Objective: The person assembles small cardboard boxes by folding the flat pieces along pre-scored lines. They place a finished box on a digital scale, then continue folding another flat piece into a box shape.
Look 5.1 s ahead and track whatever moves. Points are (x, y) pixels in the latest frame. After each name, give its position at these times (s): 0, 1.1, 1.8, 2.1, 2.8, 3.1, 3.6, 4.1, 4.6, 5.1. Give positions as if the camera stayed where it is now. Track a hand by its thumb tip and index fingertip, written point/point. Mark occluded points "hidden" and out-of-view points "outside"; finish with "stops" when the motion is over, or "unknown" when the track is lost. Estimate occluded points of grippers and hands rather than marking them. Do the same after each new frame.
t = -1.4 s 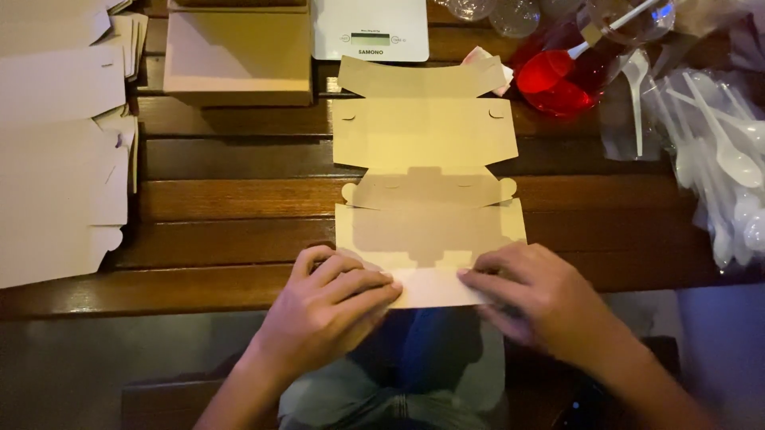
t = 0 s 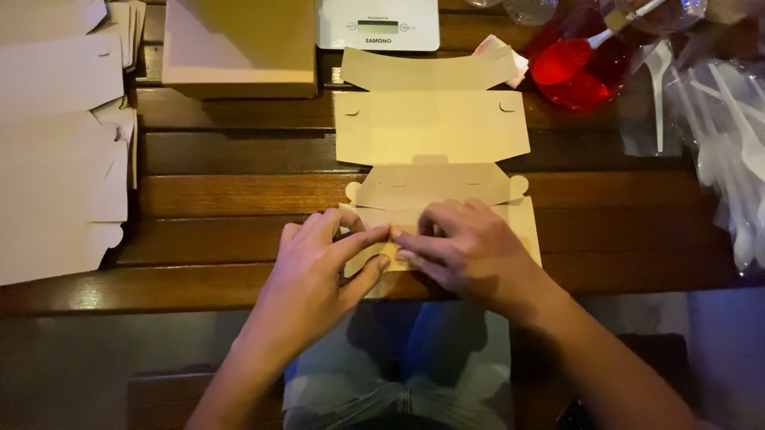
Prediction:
left hand: (386, 264)/(388, 231) (382, 264)/(379, 235) (382, 264)/(376, 243) (383, 265)/(378, 242) (381, 265)/(374, 247) (381, 270)/(378, 238) (381, 268)/(377, 235) (395, 285)/(379, 230) (383, 309)/(392, 282) (381, 309)/(391, 280)
right hand: (400, 255)/(395, 240) (483, 259)/(473, 233) (463, 260)/(451, 231) (461, 263)/(451, 236) (481, 259)/(470, 234) (394, 256)/(383, 245) (489, 261)/(484, 233) (496, 278)/(512, 221) (513, 295)/(497, 266) (500, 297)/(492, 270)

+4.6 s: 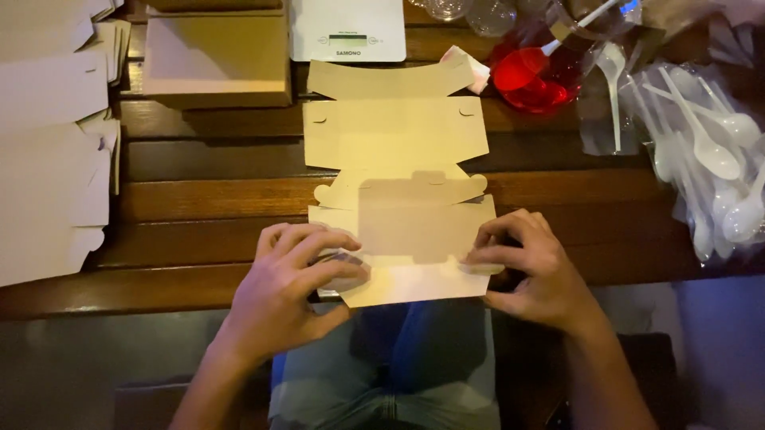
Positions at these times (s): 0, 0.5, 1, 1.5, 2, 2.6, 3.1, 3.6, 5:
flat cardboard box blank: (400, 184) (399, 186) (400, 185) (403, 209) (451, 223) (434, 195) stops
left hand: (355, 305)/(362, 277) (353, 304)/(361, 275) (360, 308)/(367, 264) (385, 362)/(384, 283) (366, 293)/(349, 217) (332, 263)/(321, 206) (316, 182)/(294, 147) (316, 176)/(280, 111) (310, 164)/(285, 154)
right hand: (483, 289)/(465, 262) (471, 292)/(460, 265) (470, 288)/(460, 261) (466, 304)/(457, 294) (565, 254)/(560, 239) (606, 163)/(559, 134) (341, 154)/(322, 111) (334, 151)/(311, 100) (318, 158)/(305, 153)

